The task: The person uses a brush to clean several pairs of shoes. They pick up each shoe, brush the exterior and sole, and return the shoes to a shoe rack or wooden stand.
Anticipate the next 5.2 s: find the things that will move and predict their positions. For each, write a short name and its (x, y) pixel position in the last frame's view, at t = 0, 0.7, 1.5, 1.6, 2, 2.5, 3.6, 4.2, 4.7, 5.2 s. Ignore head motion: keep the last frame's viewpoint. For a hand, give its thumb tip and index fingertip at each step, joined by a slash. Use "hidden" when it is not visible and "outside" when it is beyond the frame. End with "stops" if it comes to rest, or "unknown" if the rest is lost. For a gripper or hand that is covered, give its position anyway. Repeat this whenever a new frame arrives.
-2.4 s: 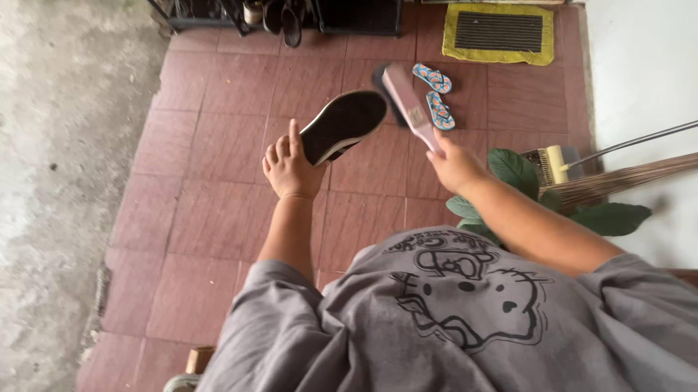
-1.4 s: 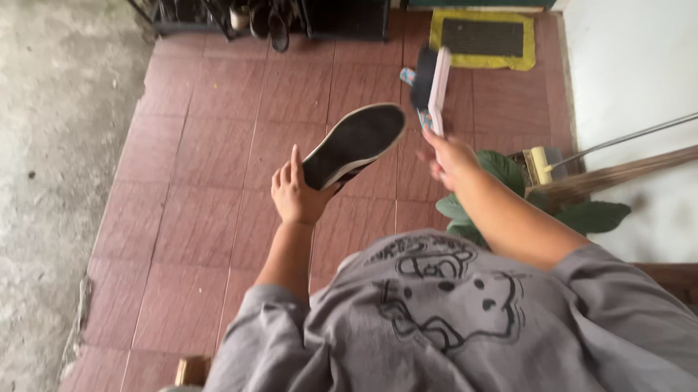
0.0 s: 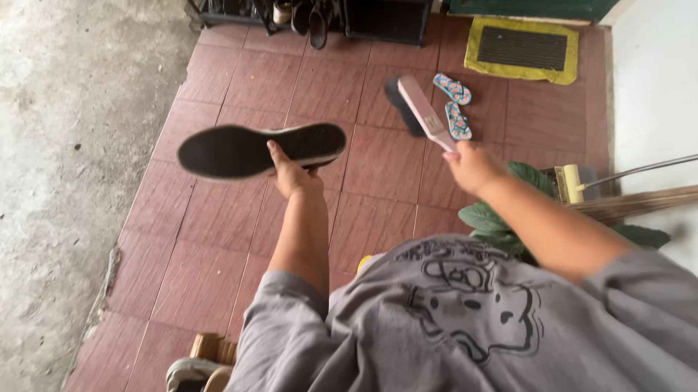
black sneaker with white sole: (260, 151) (370, 142) (352, 171) (353, 165) (337, 146) (329, 153) (282, 155) (298, 159) (368, 176) (388, 180)
pink hand brush with black bristles: (419, 110) (399, 79) (375, 120) (389, 81) (398, 83) (368, 97) (387, 179) (404, 160) (333, 117) (369, 75)
left hand: (269, 143)/(276, 149) (334, 142)/(361, 135) (348, 176)/(346, 153) (347, 178)/(343, 152) (320, 166)/(335, 143) (284, 149)/(335, 133) (244, 171)/(290, 131) (259, 173)/(292, 146) (328, 152)/(373, 149) (351, 146)/(402, 153)
right hand: (427, 154)/(434, 154) (414, 157)/(402, 145) (420, 150)/(432, 148) (420, 136)/(430, 137) (429, 136)/(435, 135) (415, 149)/(418, 150) (437, 195)/(436, 194) (447, 189)/(456, 181) (395, 172)/(387, 142) (394, 144)/(397, 147)

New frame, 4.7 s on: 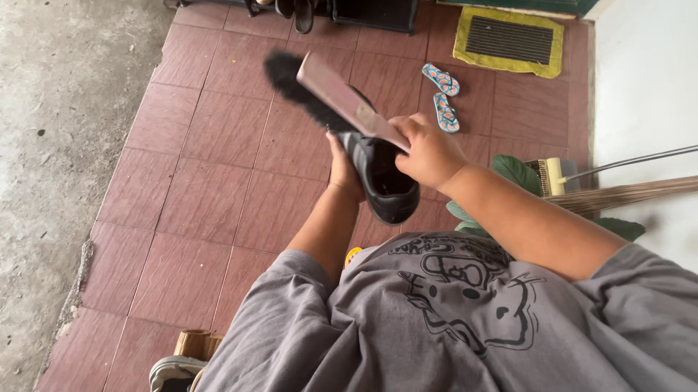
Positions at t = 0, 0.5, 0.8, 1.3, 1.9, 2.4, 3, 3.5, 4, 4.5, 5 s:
black sneaker with white sole: (369, 161) (389, 166) (381, 169) (322, 168) (313, 166) (319, 158) (298, 141) (312, 149) (300, 150) (254, 145) (244, 163)
pink hand brush with black bristles: (336, 98) (375, 55) (401, 67) (387, 169) (387, 198) (373, 184) (387, 127) (354, 127) (337, 91) (325, 159) (344, 148)
left hand: (328, 135)/(375, 133) (352, 129)/(405, 138) (343, 134)/(395, 140) (280, 165)/(319, 150) (273, 170)/(307, 151) (278, 165)/(312, 145) (255, 152)/(288, 128) (270, 152)/(299, 135) (253, 151)/(283, 133) (220, 167)/(238, 141) (210, 184)/(219, 150)
right hand: (397, 158)/(390, 127) (398, 130)/(400, 133) (404, 121)/(410, 127) (446, 192)/(422, 167) (449, 207)/(416, 186) (421, 208)/(400, 187) (448, 166)/(431, 146) (403, 169)/(389, 145) (404, 148)/(394, 127) (381, 171)/(367, 157) (371, 153)/(361, 136)

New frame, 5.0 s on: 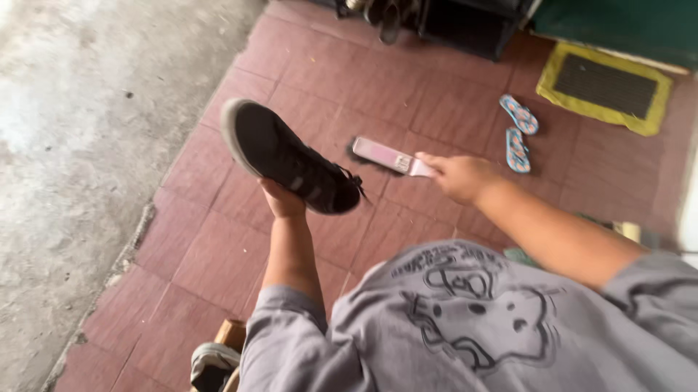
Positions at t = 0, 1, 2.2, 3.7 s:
black sneaker with white sole: (290, 158) (224, 138) (292, 106) (296, 75)
pink hand brush with black bristles: (389, 159) (338, 142) (323, 47) (380, 7)
left hand: (255, 175)/(269, 141) (183, 148)/(201, 120) (277, 134)/(284, 124) (281, 135)/(250, 103)
right hand: (417, 169)/(409, 149) (372, 150)/(373, 143) (354, 81)/(358, 76) (365, 37)/(362, 49)

